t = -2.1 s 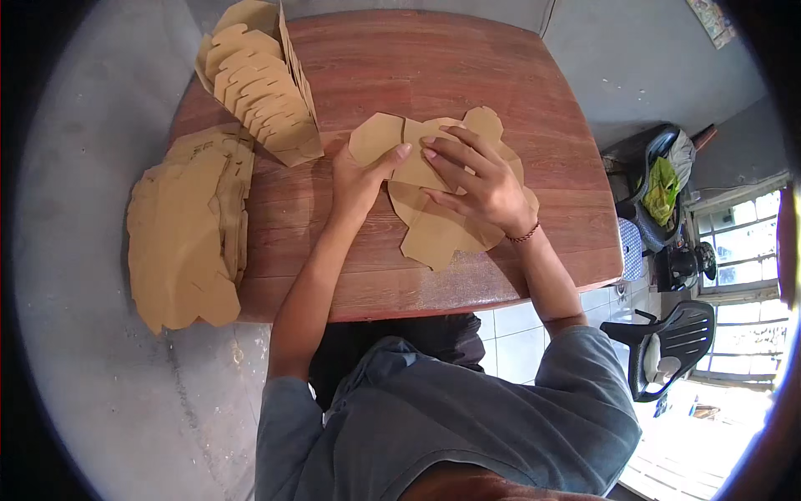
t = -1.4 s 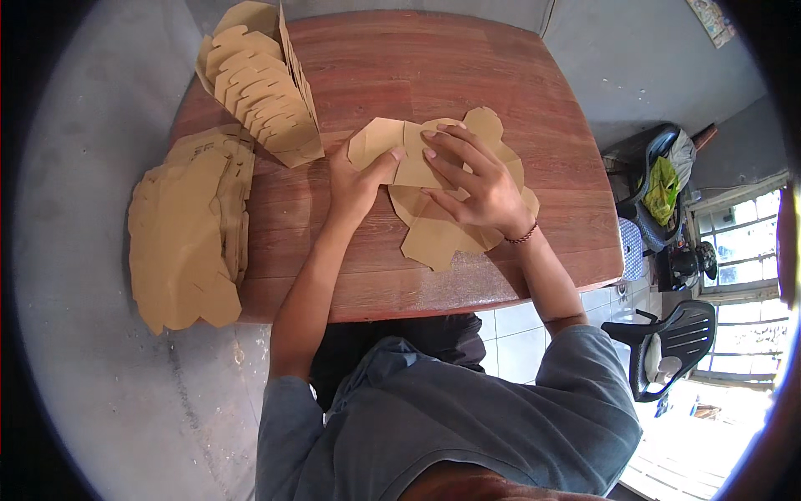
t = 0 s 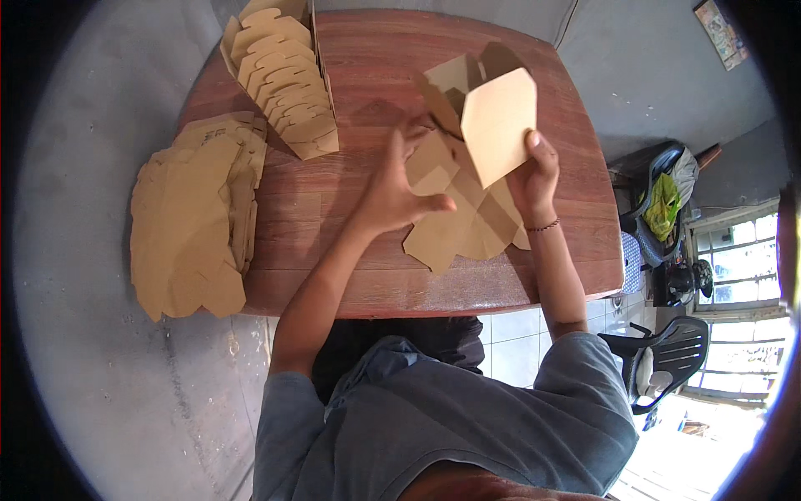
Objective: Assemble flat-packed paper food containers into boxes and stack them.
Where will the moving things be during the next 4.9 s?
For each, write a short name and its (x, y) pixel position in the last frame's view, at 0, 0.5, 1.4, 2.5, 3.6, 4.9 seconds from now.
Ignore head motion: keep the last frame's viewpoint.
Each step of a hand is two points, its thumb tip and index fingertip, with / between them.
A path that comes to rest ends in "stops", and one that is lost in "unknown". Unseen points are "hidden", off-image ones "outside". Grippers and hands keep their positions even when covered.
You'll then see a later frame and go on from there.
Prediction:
brown paper food container: (482, 115) (451, 127) (453, 135) outside outside (271, 7)
left hand: (454, 205)/(411, 112) (458, 185)/(413, 128) (444, 182)/(409, 128) (383, 132)/(323, 122) (350, 113)/(271, 104) (352, 113)/(276, 105)
right hand: (531, 135)/(508, 118) (495, 146)/(478, 126) (463, 175)/(506, 116) outside outside outside

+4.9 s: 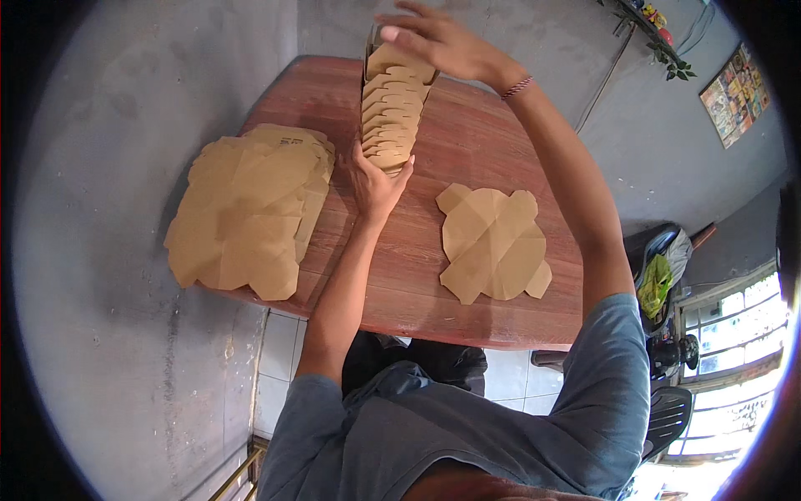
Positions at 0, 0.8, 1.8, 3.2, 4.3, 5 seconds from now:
brown paper food container: (493, 242) (493, 242) (493, 242) (493, 242) (551, 176) (492, 199)
left hand: (415, 161)/(357, 135) (414, 161)/(358, 135) (414, 159)/(359, 134) (408, 153)/(350, 133) (440, 177)/(433, 162) (440, 206)/(426, 194)
right hand: (387, 33)/(383, 18) (380, 60)/(374, 43) (398, 53)/(399, 53) (455, 175)/(473, 133) (575, 202)/(585, 197) (473, 243)/(466, 230)

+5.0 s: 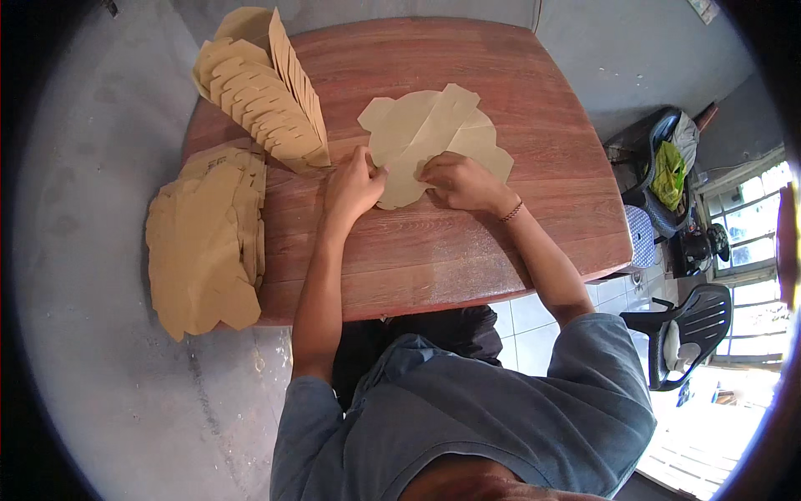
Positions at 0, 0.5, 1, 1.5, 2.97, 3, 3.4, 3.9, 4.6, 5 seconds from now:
brown paper food container: (432, 140) (437, 137) (438, 138) (437, 140) (432, 138) (434, 138) (431, 139) (434, 134) (436, 134) (447, 133)
left hand: (387, 164)/(371, 155) (394, 376)/(402, 366) (401, 386)/(410, 374) (408, 389)/(410, 375) (390, 161)/(377, 145) (395, 162)/(381, 143) (429, 206)/(431, 178) (411, 197)/(386, 145) (379, 167)/(391, 145) (416, 179)/(418, 166)
right hand: (437, 191)/(425, 179) (436, 195)/(425, 181) (435, 191)/(423, 177) (433, 193)/(422, 181) (491, 135)/(495, 123) (498, 134)/(502, 124) (494, 139)/(502, 122) (442, 198)/(437, 165) (436, 198)/(426, 163) (454, 175)/(449, 159)

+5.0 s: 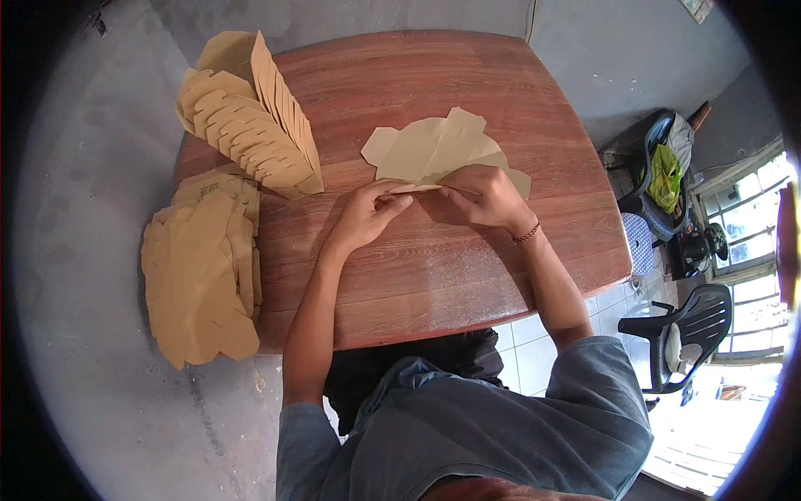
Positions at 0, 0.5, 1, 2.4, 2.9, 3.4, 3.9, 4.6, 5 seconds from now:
brown paper food container: (441, 157) (412, 167) (404, 178) (408, 174) (401, 170) (430, 148) (429, 153) (439, 185) (443, 190)
left hand: (410, 204)/(412, 188) (391, 180)/(380, 171) (415, 198)/(414, 190) (410, 198)/(403, 192) (423, 210)/(430, 198) (411, 185)/(421, 177) (403, 181)/(407, 166) (428, 211)/(416, 158) (432, 209)/(424, 165)
right hand: (449, 198)/(444, 182) (478, 196)/(473, 183) (436, 206)/(443, 194) (449, 205)/(448, 161) (453, 221)/(449, 204) (438, 194)/(440, 177) (432, 192)/(436, 167) (442, 219)/(437, 185) (437, 224)/(432, 180)

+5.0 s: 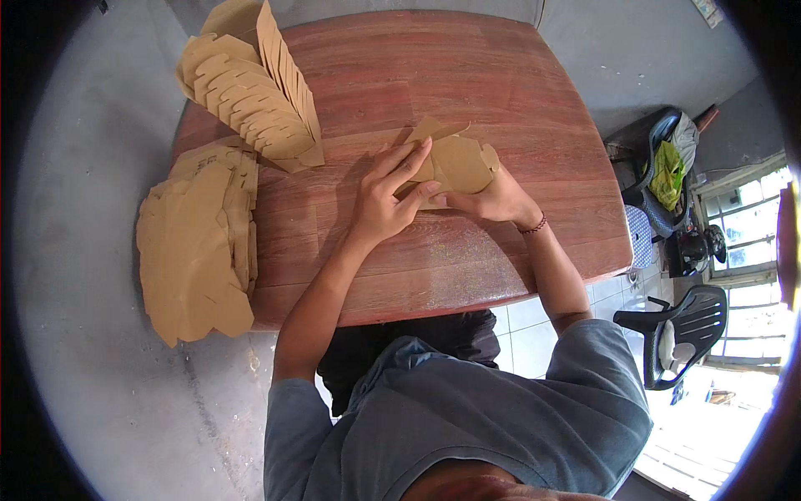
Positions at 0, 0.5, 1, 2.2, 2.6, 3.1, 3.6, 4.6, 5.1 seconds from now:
brown paper food container: (448, 165) (447, 166) (449, 170) (456, 161) (455, 159) (444, 175) (452, 176) (441, 169) (429, 146)
left hand: (436, 184)/(430, 139) (430, 179)/(430, 139) (431, 185)/(426, 138) (439, 190)/(441, 155) (449, 213)/(440, 142) (380, 145)/(394, 134) (387, 149)/(425, 141) (373, 145)/(393, 124) (359, 145)/(395, 137)
right hand: (441, 199)/(437, 156) (442, 202)/(439, 158) (440, 202)/(440, 151) (445, 190)/(449, 140) (548, 155)/(452, 145) (430, 248)/(417, 210) (425, 231)/(417, 206) (414, 224)/(404, 202) (512, 126)/(529, 87)

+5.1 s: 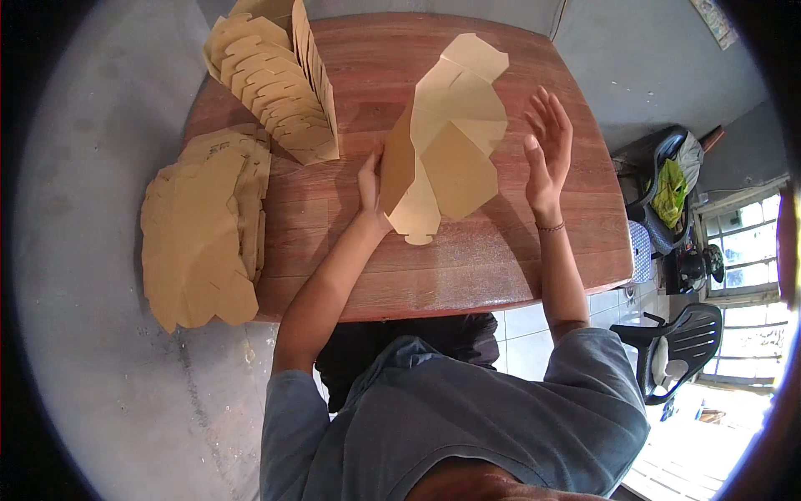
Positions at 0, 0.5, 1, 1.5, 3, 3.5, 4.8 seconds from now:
brown paper food container: (444, 148) (431, 177) (444, 161) (481, 184) (436, 156) (455, 179) (442, 163)
left hand: (375, 142)/(411, 137) (385, 141)/(420, 139) (388, 142)/(420, 141) (433, 151)/(445, 167) (442, 172)/(441, 156) (451, 201)/(447, 185) (447, 197)/(440, 165)
right hand: (530, 134)/(547, 98) (516, 174)/(477, 153) (511, 157)/(503, 149) (504, 155)/(503, 127) (460, 186)/(450, 153) (467, 164)/(475, 131) (466, 181)/(465, 166)

